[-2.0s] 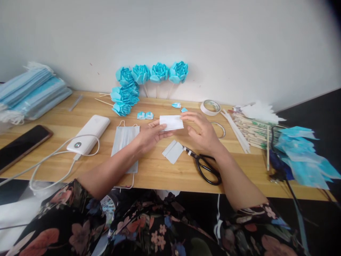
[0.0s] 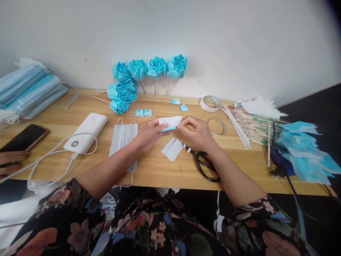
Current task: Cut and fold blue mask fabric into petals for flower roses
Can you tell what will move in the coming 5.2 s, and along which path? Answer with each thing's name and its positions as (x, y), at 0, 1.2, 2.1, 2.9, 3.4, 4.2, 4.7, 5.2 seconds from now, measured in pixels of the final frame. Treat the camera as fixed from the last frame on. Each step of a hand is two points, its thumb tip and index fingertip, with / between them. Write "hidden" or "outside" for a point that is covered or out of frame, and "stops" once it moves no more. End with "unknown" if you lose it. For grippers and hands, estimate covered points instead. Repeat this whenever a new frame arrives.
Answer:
left hand: (171, 124)/(171, 121) (174, 126)/(173, 116) (172, 131)/(170, 109) (175, 126)/(174, 130) (174, 127)/(172, 131) (175, 126)/(171, 135) (169, 121)/(165, 130) (167, 120)/(163, 126)
right hand: (178, 127)/(180, 129) (177, 128)/(180, 131) (174, 133)/(173, 112) (177, 126)/(174, 119) (175, 129)/(171, 120) (174, 134)/(169, 121) unknown

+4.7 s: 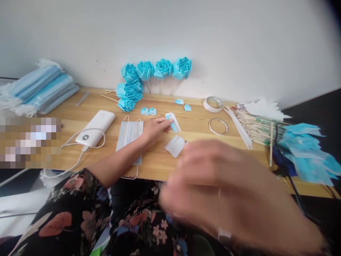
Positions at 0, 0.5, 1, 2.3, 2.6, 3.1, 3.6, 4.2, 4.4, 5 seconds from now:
black-handled scissors: (205, 159) (205, 159) (217, 156) (226, 151) stops
left hand: (175, 119)/(171, 128) (174, 118)/(169, 125) (174, 119)/(171, 124) (175, 120)/(175, 125) (178, 123)/(175, 130) (178, 125)/(176, 131) (176, 120)/(177, 124) (177, 121)/(178, 124) (176, 121)/(178, 124) (177, 123)/(177, 127)

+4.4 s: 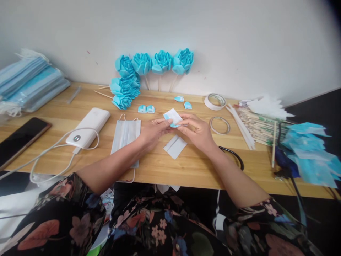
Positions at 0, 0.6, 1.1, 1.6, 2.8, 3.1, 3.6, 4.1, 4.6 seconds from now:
small blue and white mask fabric piece: (173, 118) (174, 118) (175, 118) (176, 118) (179, 127) (179, 128) (180, 129) (178, 130) (177, 130)
left hand: (174, 120)/(176, 123) (175, 121)/(175, 126) (175, 121)/(175, 126) (179, 124)/(175, 129) (180, 126)/(174, 132) (181, 128)/(175, 133) (180, 128)/(174, 136) (179, 127)/(172, 135) (178, 125)/(173, 132)
right hand: (178, 127)/(176, 127) (179, 125)/(182, 126) (179, 125)/(177, 118) (180, 124)/(182, 124) (180, 123)/(180, 124) (182, 123)/(182, 123) (178, 128)/(179, 124) (182, 124)/(182, 125) (185, 126)/(180, 127)

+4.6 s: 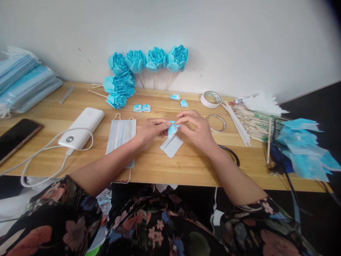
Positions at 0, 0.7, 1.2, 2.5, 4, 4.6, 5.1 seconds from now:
small blue and white mask fabric piece: (173, 129) (173, 128) (174, 128) (173, 119) (177, 124) stops
right hand: (181, 124)/(176, 126) (180, 121)/(176, 120) (172, 129)/(178, 134) (179, 123)/(182, 128) (176, 125)/(180, 129) (177, 123)/(182, 128) (177, 123)/(179, 124)

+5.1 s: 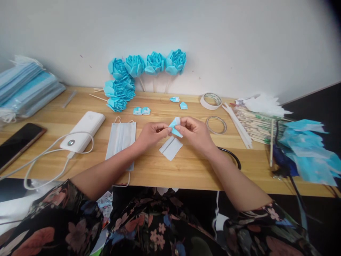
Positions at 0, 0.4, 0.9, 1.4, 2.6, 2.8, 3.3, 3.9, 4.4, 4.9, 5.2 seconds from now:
small blue and white mask fabric piece: (175, 127) (173, 121) (171, 119) (172, 120) (174, 124) (174, 125) (177, 126) (177, 127) (174, 129) stops
right hand: (176, 126)/(177, 127) (174, 129)/(177, 122) (175, 129)/(174, 130) (176, 127)/(177, 128) (175, 130)/(171, 119) (174, 129)/(171, 124) (177, 125)/(181, 129) (176, 125)/(179, 130) (174, 127)/(177, 132) (180, 127)/(179, 131) (177, 132)/(178, 136)

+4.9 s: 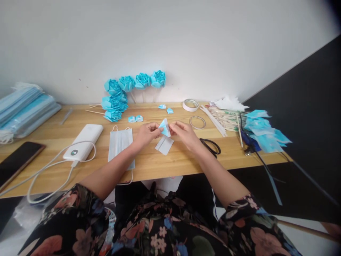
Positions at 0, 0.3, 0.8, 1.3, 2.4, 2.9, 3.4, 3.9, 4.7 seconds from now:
right hand: (169, 124)/(169, 128) (167, 129)/(169, 133) (197, 135)/(193, 132) (192, 139)/(191, 139) (167, 131)/(164, 133) (165, 131)/(168, 131) (165, 131)/(165, 128) (166, 133)/(163, 128) (167, 130)/(165, 129)

